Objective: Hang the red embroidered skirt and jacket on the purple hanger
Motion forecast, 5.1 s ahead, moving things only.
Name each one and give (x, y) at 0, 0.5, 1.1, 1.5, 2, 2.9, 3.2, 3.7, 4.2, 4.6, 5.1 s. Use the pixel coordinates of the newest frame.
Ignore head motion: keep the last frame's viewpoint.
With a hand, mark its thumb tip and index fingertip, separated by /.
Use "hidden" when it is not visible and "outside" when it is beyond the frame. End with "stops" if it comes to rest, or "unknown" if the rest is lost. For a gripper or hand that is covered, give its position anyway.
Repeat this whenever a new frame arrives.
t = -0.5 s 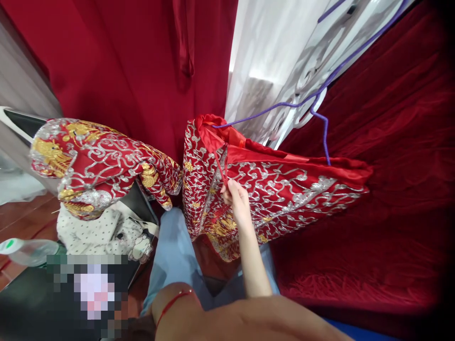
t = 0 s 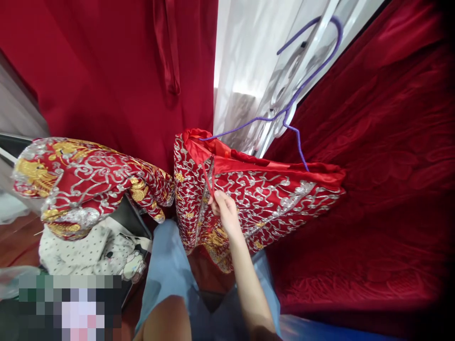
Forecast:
red embroidered skirt: (245, 203) (247, 203) (248, 206) (248, 205) (258, 199) (237, 211) (258, 203) (253, 203) (255, 203) (254, 202) (243, 207)
right hand: (216, 192)/(211, 205) (213, 195)/(206, 206) (198, 200)/(200, 202) (202, 202)/(205, 204) (219, 203)/(220, 199) (236, 162)/(217, 155) (214, 183)/(214, 198) (205, 187)/(213, 191) (216, 190)/(223, 206) (214, 192)/(207, 182) (251, 165)/(243, 172)

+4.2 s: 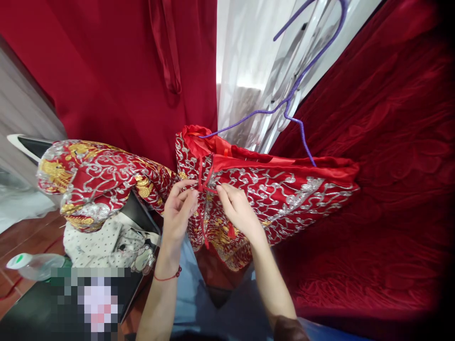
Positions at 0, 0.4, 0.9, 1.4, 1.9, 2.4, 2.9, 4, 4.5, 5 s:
red embroidered skirt: (256, 199) (256, 199) (243, 203) (248, 216) (250, 224) (263, 201) (264, 202) (245, 200) stops
left hand: (196, 190)/(195, 183) (208, 191)/(212, 190) (188, 156)/(192, 158) (184, 153)/(186, 159) (218, 196)/(212, 186) (219, 194)/(214, 184) (205, 162)/(204, 166) (177, 142)/(176, 141) (190, 130)/(189, 131) (179, 118)/(176, 131)
right hand: (216, 186)/(224, 203) (214, 188)/(206, 178) (251, 160)/(244, 168) (224, 194)/(219, 198) (218, 190)/(206, 186) (216, 181)/(209, 176) (224, 168)/(220, 162) (257, 177)/(249, 166) (334, 179)/(333, 175) (323, 162)/(318, 162)

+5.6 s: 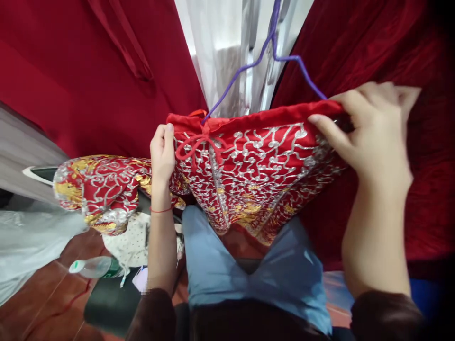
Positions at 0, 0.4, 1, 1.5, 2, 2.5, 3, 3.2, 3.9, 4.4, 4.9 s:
red embroidered skirt: (245, 170) (249, 169) (248, 178) (252, 183) (252, 183) (252, 183) (252, 183) (252, 183) (262, 155) (208, 161) (208, 161)
red and gold embroidered jacket: (107, 189) (107, 189) (107, 189) (111, 184) (185, 213) (216, 234) (153, 209) (178, 192) (178, 183) (165, 172) (160, 159)
left hand: (168, 123)/(171, 143) (169, 125)/(171, 144) (161, 141)/(149, 128) (103, 201)/(88, 190) (208, 216)/(185, 169) (216, 188)/(219, 162) (95, 111)/(80, 126) (122, 81)/(118, 93) (155, 98)/(158, 104) (165, 88)/(165, 97) (150, 71)/(149, 87)
right hand: (308, 119)/(320, 107) (307, 119)/(319, 113) (317, 124)/(333, 100) (172, 181)/(168, 174) (215, 189)/(206, 177) (241, 186)/(236, 180) (164, 126)/(157, 106) (177, 121)/(180, 99) (162, 143)/(182, 147) (175, 122)/(156, 109) (178, 117)/(142, 107)

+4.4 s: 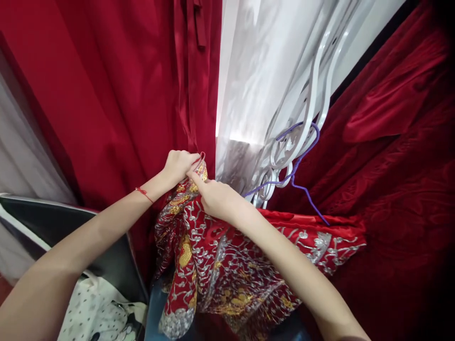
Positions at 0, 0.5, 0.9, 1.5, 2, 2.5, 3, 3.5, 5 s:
red and gold embroidered jacket: (181, 242) (179, 224) (180, 221) (190, 197) (183, 199) (184, 201) (182, 187) (189, 171) (218, 275)
purple hanger: (292, 176) (292, 176) (292, 176) (292, 176) (292, 176) (292, 176) (292, 176) (292, 176) (301, 180)
left hand: (198, 158)/(193, 162) (193, 147)/(185, 154) (190, 149)/(184, 153) (184, 143)/(181, 148) (185, 142)/(180, 148) (190, 147)/(185, 154) (189, 140)/(183, 150) (190, 137)/(180, 145) (244, 261)/(232, 248)
right hand: (206, 194)/(189, 176) (205, 187)/(177, 170) (199, 186)/(192, 172) (206, 154)/(208, 151) (193, 189)/(190, 172) (192, 250)/(197, 269) (194, 183)/(196, 169) (212, 158)/(222, 151) (249, 190)/(242, 189)

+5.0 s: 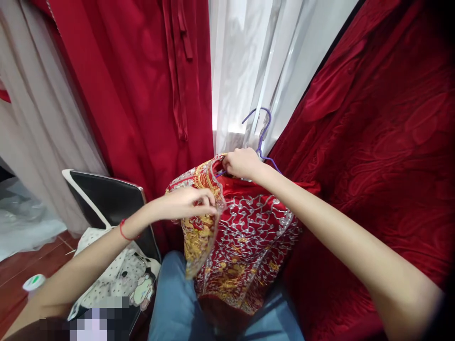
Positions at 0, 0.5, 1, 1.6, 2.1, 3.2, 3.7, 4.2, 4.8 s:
purple hanger: (259, 150) (260, 149) (260, 143) (255, 149) (258, 150) (257, 150) (258, 149) (251, 155) (251, 155)
left hand: (212, 199)/(209, 197) (198, 176)/(199, 176) (226, 176)/(220, 180) (230, 175)/(228, 165) (237, 181)/(238, 165) (251, 164)/(237, 166) (250, 161)/(236, 165) (243, 161)/(234, 163) (236, 159)/(232, 162)
right hand: (227, 162)/(225, 164) (228, 165)/(222, 167) (241, 165)/(236, 166) (254, 177)/(257, 179) (248, 174)/(254, 178) (241, 179)/(255, 181) (251, 178)/(263, 176) (260, 163)/(266, 170) (279, 170)/(287, 178)

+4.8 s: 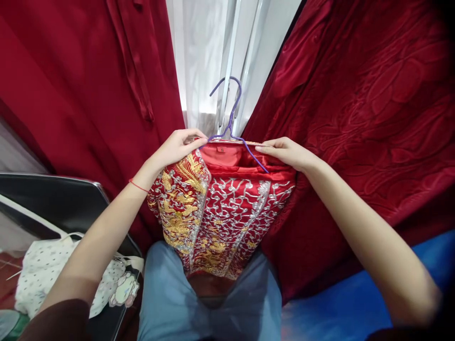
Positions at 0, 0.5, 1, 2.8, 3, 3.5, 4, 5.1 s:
red and gold embroidered jacket: (181, 199) (178, 200) (170, 207) (243, 232) (238, 226) (235, 227) (241, 232) (235, 231)
left hand: (208, 141)/(206, 145) (209, 146)/(196, 153) (215, 154)/(211, 140) (248, 192)/(251, 169) (243, 191)/(251, 178) (248, 188)/(256, 176) (245, 178)/(239, 160) (235, 162)/(233, 151)
right hand: (251, 149)/(259, 156) (258, 162)/(258, 157) (252, 184)/(257, 185) (256, 232)/(247, 217) (246, 232)/(245, 217) (249, 224)/(254, 213) (259, 217)/(258, 207) (210, 214)/(209, 208)

